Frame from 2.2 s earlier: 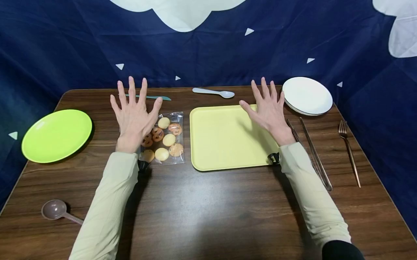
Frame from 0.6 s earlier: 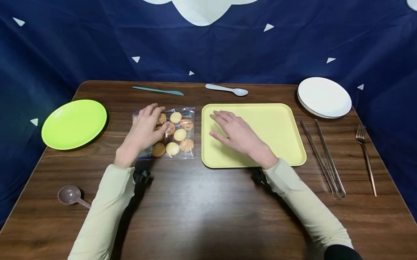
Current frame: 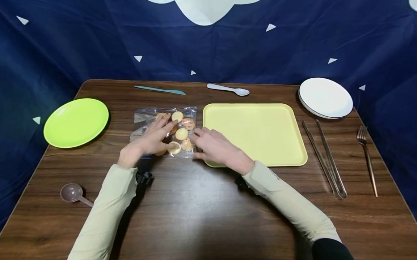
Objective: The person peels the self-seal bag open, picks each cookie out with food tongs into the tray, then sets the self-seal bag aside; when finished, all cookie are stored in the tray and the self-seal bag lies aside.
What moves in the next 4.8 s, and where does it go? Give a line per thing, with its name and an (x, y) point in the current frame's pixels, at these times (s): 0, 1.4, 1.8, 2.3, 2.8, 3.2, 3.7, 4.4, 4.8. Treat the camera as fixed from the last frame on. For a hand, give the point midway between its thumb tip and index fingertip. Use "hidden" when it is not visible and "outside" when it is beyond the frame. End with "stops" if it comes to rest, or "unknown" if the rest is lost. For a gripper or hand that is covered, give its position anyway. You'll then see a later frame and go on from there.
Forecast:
right hand: (187, 152) (182, 152) (183, 152) (185, 149) (185, 152) (186, 149) (193, 146) (181, 145) (191, 143)

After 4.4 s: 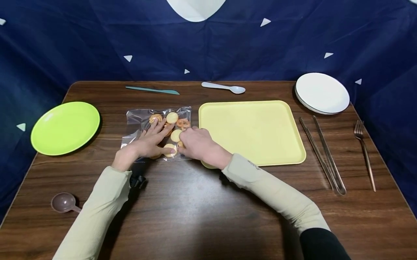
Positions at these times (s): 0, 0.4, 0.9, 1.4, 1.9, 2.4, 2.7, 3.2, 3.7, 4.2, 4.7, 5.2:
right hand: (177, 148) (187, 145) (187, 142) (178, 135) (187, 133) (185, 130) (179, 125) (186, 121) (180, 121) (184, 115) (192, 115) (221, 112)

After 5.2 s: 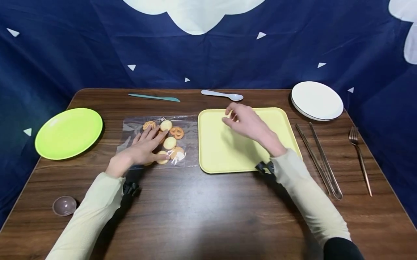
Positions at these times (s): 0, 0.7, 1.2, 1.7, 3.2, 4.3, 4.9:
metal food tongs: (319, 161) (319, 161) (319, 160) (320, 158) (321, 142) (267, 132) (237, 136)
left hand: (162, 143) (143, 143) (133, 144) (132, 143) (131, 143) (129, 138) (125, 135)
right hand: (220, 117) (314, 142) (318, 168) (318, 165) (328, 157) (276, 141) (246, 142)

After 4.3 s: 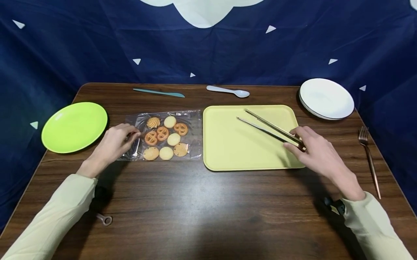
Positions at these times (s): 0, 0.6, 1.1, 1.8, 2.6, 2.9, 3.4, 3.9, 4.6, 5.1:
metal food tongs: (274, 131) (242, 135) (219, 132) (210, 131) (215, 133) (228, 131) (253, 129) (253, 127) (216, 138) (204, 139)
pretzel-shaped cookie: (181, 129) (181, 129) (181, 129) (182, 127) (187, 129) (199, 124) (224, 120) stops
right hand: (282, 140) (251, 140) (228, 137) (216, 137) (223, 140) (236, 137) (257, 136) (257, 137) (221, 140) (210, 142)

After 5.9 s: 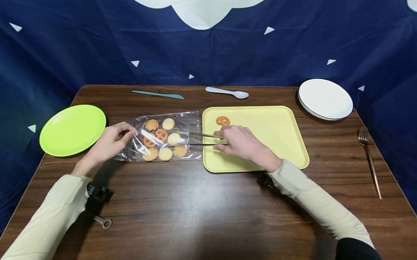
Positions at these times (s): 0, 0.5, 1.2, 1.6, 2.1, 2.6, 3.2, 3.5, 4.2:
metal food tongs: (203, 140) (209, 140) (217, 140) (227, 138) (265, 130) (274, 132) (249, 137) (224, 140) (214, 146)
round pale cookie: (174, 139) (179, 138) (187, 137) (197, 133) (235, 121) (245, 122) stops
right hand: (210, 145) (215, 143) (225, 146) (234, 142) (271, 136) (279, 140) (258, 142) (234, 143) (221, 146)

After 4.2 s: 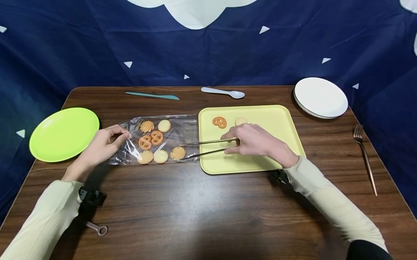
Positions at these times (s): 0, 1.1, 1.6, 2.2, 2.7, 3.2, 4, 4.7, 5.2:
metal food tongs: (210, 147) (212, 144) (238, 139) (285, 132) (290, 133) (269, 131) (207, 136) (190, 129) (190, 129)
chocolate chip cookie: (178, 153) (181, 146) (205, 136) (254, 121) (261, 122) stops
right hand: (218, 147) (222, 147) (250, 143) (294, 138) (300, 141) (280, 138) (216, 139) (197, 134) (197, 133)

